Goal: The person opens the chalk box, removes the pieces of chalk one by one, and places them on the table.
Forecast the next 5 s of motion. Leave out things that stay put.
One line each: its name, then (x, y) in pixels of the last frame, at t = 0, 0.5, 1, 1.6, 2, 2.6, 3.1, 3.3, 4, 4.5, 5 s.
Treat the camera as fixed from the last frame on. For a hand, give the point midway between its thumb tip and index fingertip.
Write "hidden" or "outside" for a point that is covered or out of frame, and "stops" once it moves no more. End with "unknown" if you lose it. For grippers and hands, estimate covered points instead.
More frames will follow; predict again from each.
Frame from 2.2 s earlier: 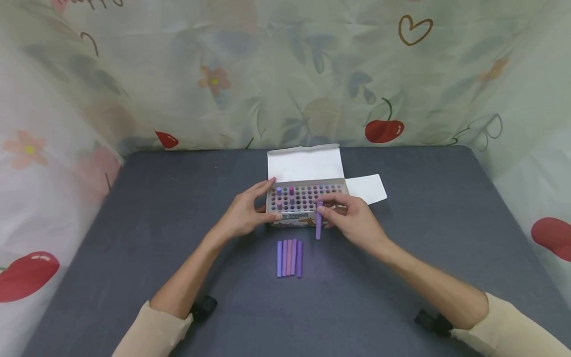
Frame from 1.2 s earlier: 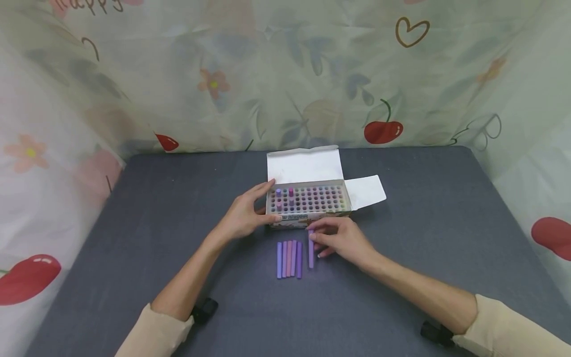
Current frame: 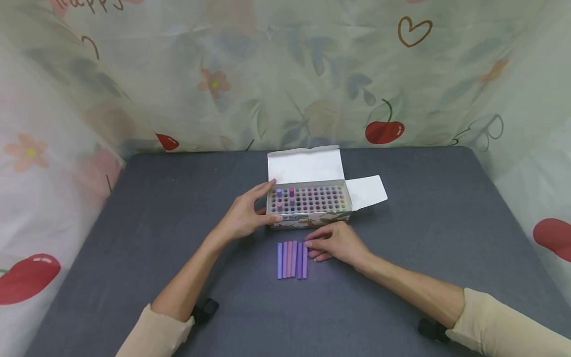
right hand: (305, 240) (305, 241) (304, 242) (303, 229) (299, 212) (294, 197) (292, 200) (292, 202) (290, 199) (292, 194) (294, 187)

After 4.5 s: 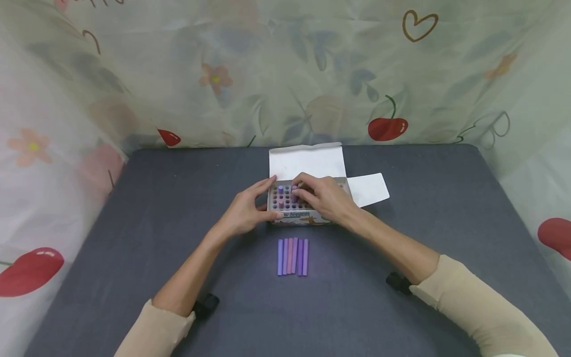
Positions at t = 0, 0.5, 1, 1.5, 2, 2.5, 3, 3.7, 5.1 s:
mauve chalk stick: (294, 194) (296, 192) (305, 188) (316, 196) (321, 217) (321, 236) (318, 252) (312, 257) (310, 257)
right hand: (293, 191) (295, 184) (305, 178) (314, 185) (318, 202) (317, 220) (314, 232) (310, 238) (306, 221)

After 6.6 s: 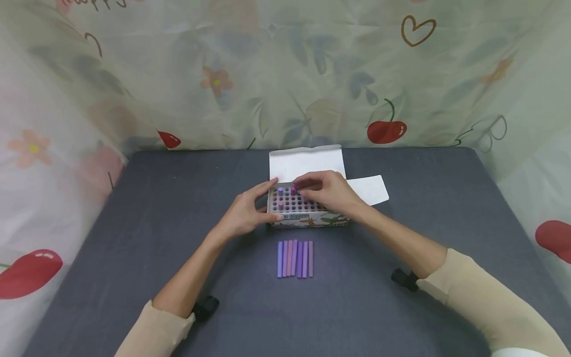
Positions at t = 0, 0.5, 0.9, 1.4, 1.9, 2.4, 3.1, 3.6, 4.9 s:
magenta chalk stick: (294, 191) (293, 191) (293, 190) (294, 190) (294, 187) (296, 184) (306, 184) (315, 202) (324, 247)
right hand: (296, 189) (294, 189) (291, 190) (291, 191) (292, 186) (295, 180) (304, 177) (312, 190) (318, 231)

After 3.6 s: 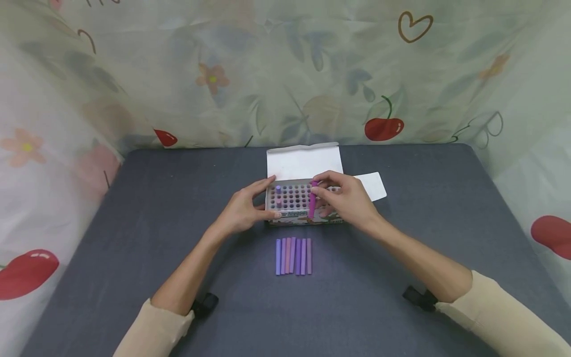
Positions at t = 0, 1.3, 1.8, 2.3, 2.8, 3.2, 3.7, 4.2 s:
magenta chalk stick: (313, 199) (322, 244) (320, 252) (316, 256) stops
right hand: (310, 188) (316, 228) (316, 235) (313, 238) (315, 239) (315, 240) (310, 238) (299, 222)

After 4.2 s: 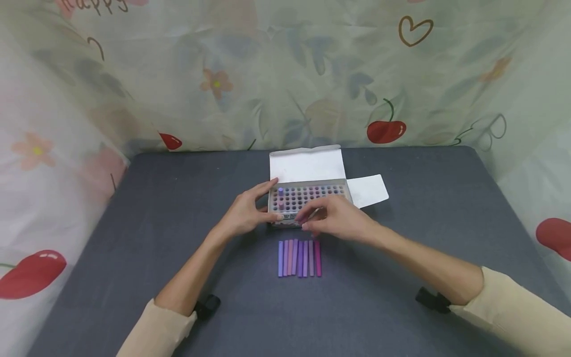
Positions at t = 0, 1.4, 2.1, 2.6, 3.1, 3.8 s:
pink chalk stick: (281, 205) (281, 205) (280, 206) (281, 203) (282, 199) (289, 192)
right hand: (301, 224) (281, 202) (280, 206) (280, 201) (280, 196) (290, 183)

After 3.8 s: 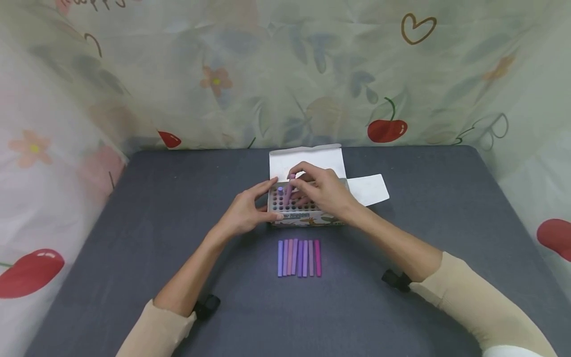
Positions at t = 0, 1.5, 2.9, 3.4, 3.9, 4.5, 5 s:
pink chalk stick: (289, 191) (326, 226) (327, 255) (324, 258) stops
right hand: (290, 182) (322, 210) (323, 237) (322, 239) (323, 240) (319, 230) (310, 211)

